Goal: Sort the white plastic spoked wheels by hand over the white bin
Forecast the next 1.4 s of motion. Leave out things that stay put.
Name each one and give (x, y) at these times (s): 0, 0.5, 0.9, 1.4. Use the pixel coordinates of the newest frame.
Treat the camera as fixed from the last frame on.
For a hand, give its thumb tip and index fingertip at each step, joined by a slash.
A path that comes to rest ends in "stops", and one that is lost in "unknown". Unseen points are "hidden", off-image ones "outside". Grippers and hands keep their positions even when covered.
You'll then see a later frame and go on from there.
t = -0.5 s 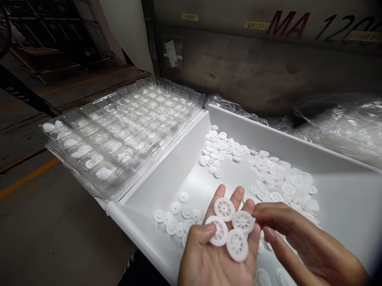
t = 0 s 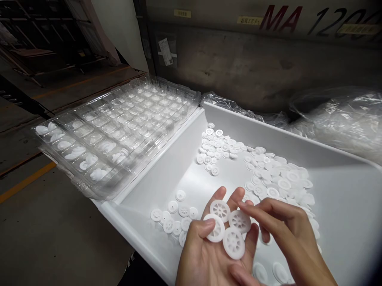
handful of white plastic spoked wheels: (227, 227) (236, 236) (238, 240) (237, 243)
left hand: (211, 211)/(217, 192) (227, 224)/(233, 196) (229, 225)/(238, 199) (229, 227)/(235, 199)

